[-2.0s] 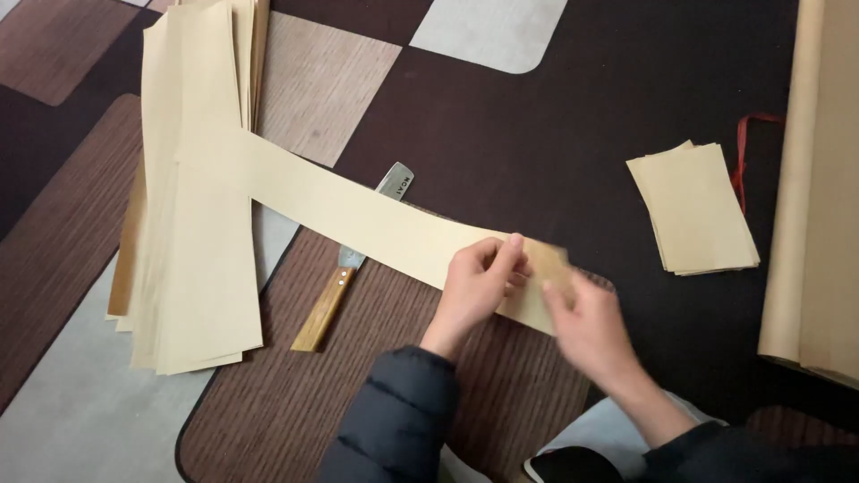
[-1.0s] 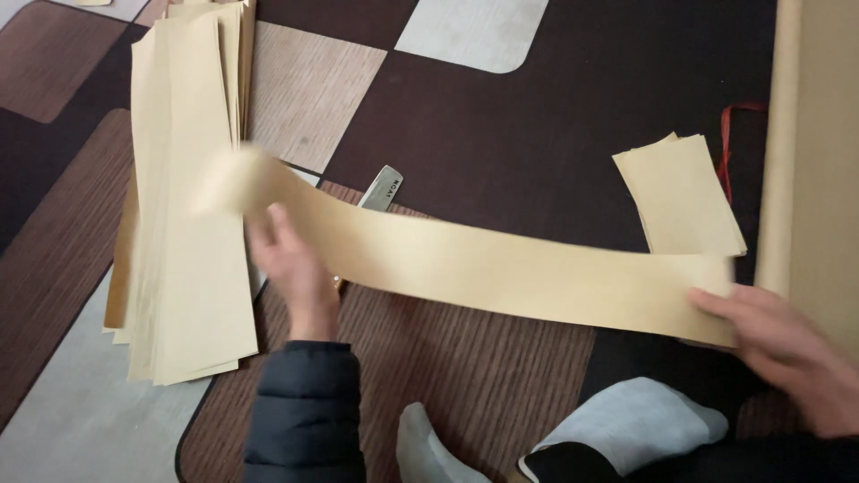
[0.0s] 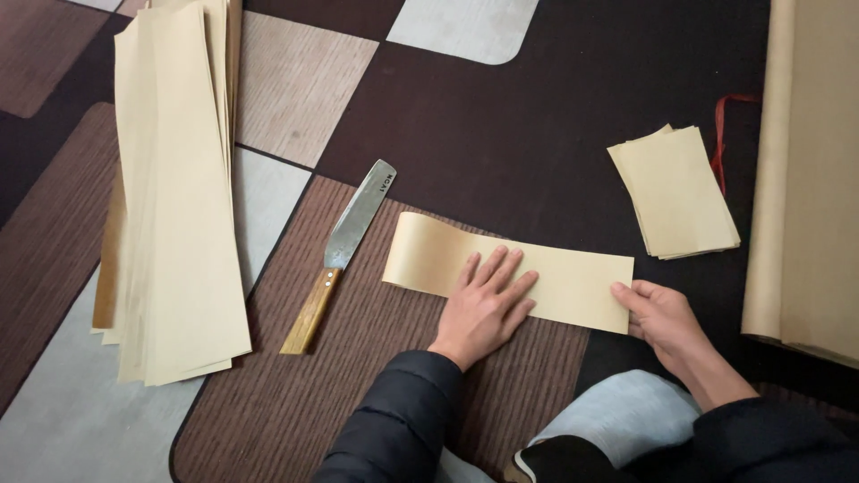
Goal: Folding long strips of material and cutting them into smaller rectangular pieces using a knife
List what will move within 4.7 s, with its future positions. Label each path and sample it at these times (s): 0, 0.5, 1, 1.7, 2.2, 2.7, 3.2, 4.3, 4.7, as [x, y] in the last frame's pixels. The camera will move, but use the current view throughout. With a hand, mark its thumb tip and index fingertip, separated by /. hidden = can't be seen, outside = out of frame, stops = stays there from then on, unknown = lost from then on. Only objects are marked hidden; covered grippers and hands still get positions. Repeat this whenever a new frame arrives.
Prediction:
tan paper strip: [513, 279] [512, 280] [527, 278] [540, 281] [543, 282] [541, 281] [541, 281] [544, 275] [541, 262]
left hand: [534, 303]/[538, 271] [534, 305]/[539, 273] [523, 297]/[523, 262] [420, 287]/[425, 255] [421, 279]/[427, 252] [417, 255]/[421, 232] [418, 300]/[431, 245] [436, 220]/[438, 217] [483, 192]/[485, 188]
right hand: [613, 285]/[610, 290] [615, 285]/[610, 291] [632, 290]/[627, 289] [652, 286]/[644, 292] [653, 287]/[646, 295] [653, 287]/[644, 293] [654, 287]/[646, 290] [663, 300]/[668, 306] [555, 267]/[547, 276]

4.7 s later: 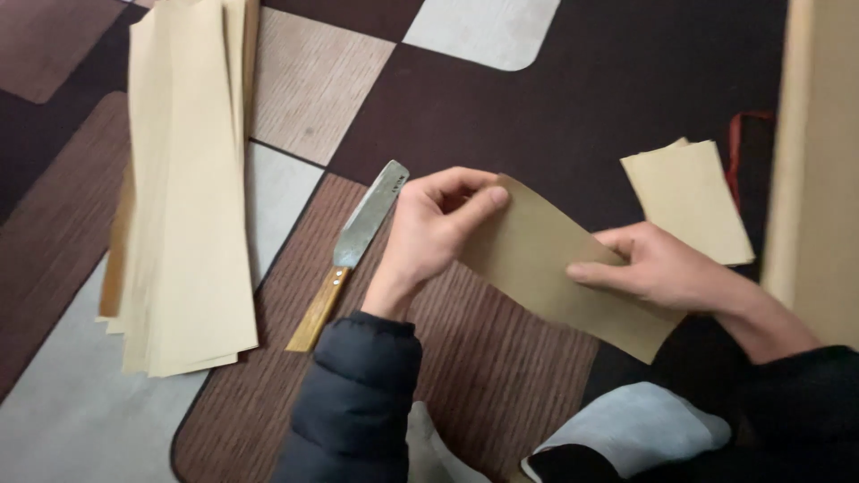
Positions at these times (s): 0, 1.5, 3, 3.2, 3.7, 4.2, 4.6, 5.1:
knife with wooden handle: [349, 251] [445, 241] [488, 224] [487, 224] [461, 247] [466, 236] [480, 233] [342, 236]
tan paper strip: [557, 266] [668, 244] [607, 272] [606, 273] [633, 273] [618, 272] [604, 285] [604, 269]
left hand: [503, 192]/[505, 188] [429, 278]/[410, 249] [476, 255]/[457, 228] [476, 256]/[455, 228] [444, 281]/[424, 249] [450, 268]/[429, 236] [464, 265]/[444, 233] [345, 258]/[324, 254]
right hand: [570, 271]/[560, 280] [691, 238]/[661, 255] [612, 262]/[606, 281] [613, 263]/[603, 279] [649, 270]/[636, 283] [638, 273]/[624, 286] [619, 282]/[626, 305] [622, 268]/[609, 283]

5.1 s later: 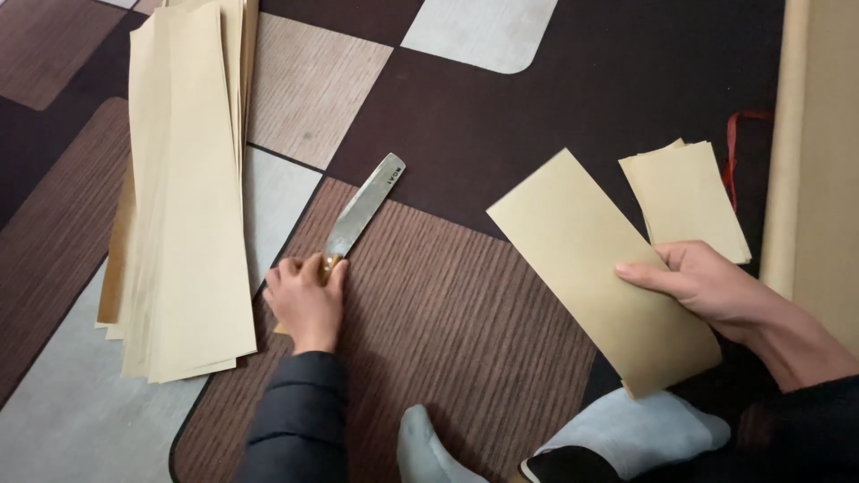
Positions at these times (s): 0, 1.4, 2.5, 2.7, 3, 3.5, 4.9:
tan paper strip: [601, 272] [496, 273] [452, 204] [474, 241] [528, 277] [535, 293] [532, 294]
tan paper strip: hidden [599, 305] [540, 242] stops
left hand: [343, 263]/[322, 260] [423, 238]/[430, 216] [405, 214]/[408, 214] [390, 239]/[391, 247] [478, 283]/[496, 246] [556, 345]/[545, 287] [486, 307]/[487, 269]
right hand: [619, 272]/[606, 287] [618, 297]/[642, 302] [579, 254]/[559, 245] [592, 264]/[583, 268] [576, 293]/[573, 298] [573, 290]/[574, 295] [576, 298]/[569, 302]

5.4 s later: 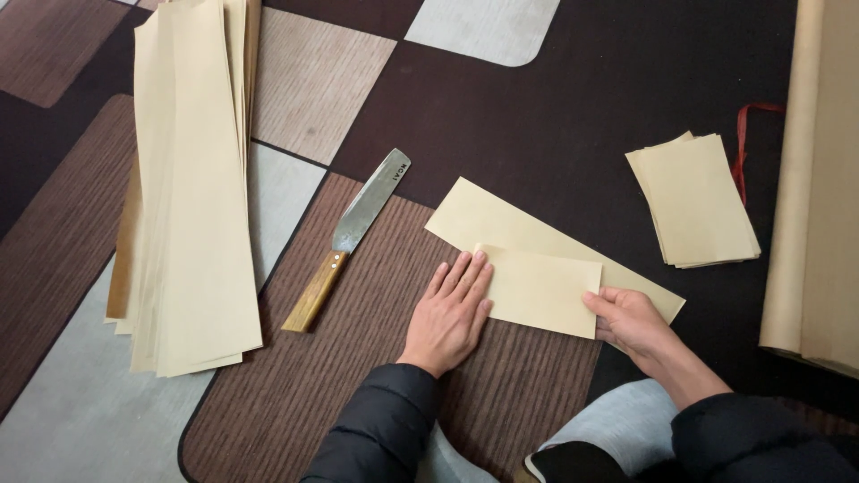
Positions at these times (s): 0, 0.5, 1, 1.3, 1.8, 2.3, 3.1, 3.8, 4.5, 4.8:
knife with wooden handle: [346, 236] [346, 236] [346, 236] [346, 236] [346, 236] [346, 236] [346, 236] [346, 236] [359, 236] [444, 263]
tan paper strip: [537, 290] [536, 291] [533, 289] [533, 290] [532, 289] [534, 290] [552, 297] [544, 320] [618, 271] [649, 263]
left hand: [490, 302]/[493, 265] [490, 303]/[491, 264] [479, 287]/[488, 264] [479, 286]/[490, 252] [476, 270]/[484, 240] [476, 317]/[492, 250] [506, 244]/[478, 267] [515, 246]/[518, 268] [366, 265]/[342, 244] [431, 297]/[413, 269]
right hand: [581, 294]/[573, 297] [583, 294]/[576, 297] [583, 292]/[577, 295] [582, 293]/[577, 295] [582, 294]/[576, 297] [583, 293]/[578, 297] [623, 291]/[588, 304] [545, 335]/[550, 347] [633, 285]/[608, 289] [665, 276]/[638, 275]

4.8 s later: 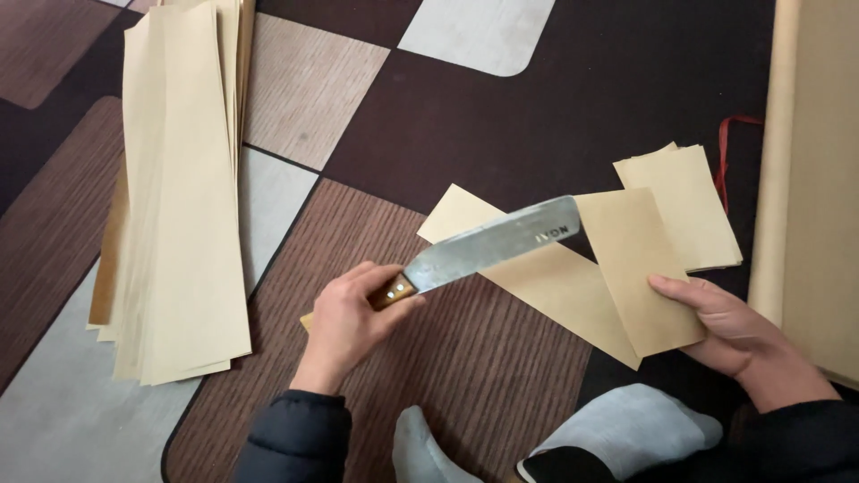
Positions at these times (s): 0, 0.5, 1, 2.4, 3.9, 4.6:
knife with wooden handle: [436, 267] [438, 269] [473, 260] [494, 258] [319, 247] [319, 248]
tan paper strip: [636, 268] [636, 269] [590, 275] [583, 288] [587, 291] [569, 267]
left hand: [423, 302]/[405, 274] [426, 305]/[409, 273] [461, 287]/[446, 258] [480, 283]/[468, 253] [327, 266]/[302, 260] [541, 260]/[541, 269]
right hand: [652, 281]/[626, 281] [653, 283]/[625, 282] [604, 292]/[586, 297] [598, 302]/[586, 311] [603, 305]/[588, 310] [613, 306]/[611, 314]

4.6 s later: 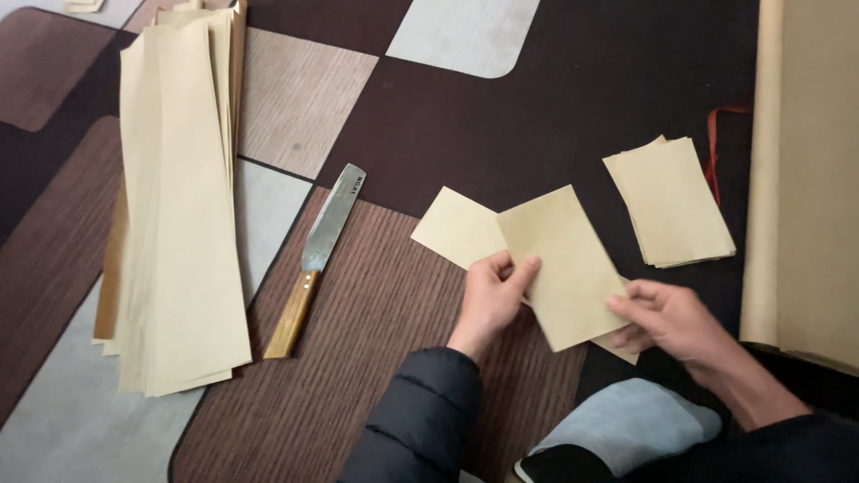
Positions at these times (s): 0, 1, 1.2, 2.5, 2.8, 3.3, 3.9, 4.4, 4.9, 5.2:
tan paper strip: [564, 266] [677, 201] stops
tan paper strip: [463, 228] [533, 268] [531, 269] [527, 274] [528, 283] stops
left hand: [535, 260]/[536, 269] [508, 290]/[496, 257] [507, 291]/[494, 256] [516, 307]/[531, 268] [541, 333]/[538, 283] [509, 290]/[510, 252] [490, 292]/[496, 253] [491, 290]/[495, 256] [483, 282]/[491, 249] [474, 258]/[487, 224]
right hand: [609, 303]/[607, 311] [592, 307]/[618, 267] [586, 310]/[618, 264] [594, 283]/[594, 280] [585, 277]/[585, 290] [581, 287]/[581, 294] stops

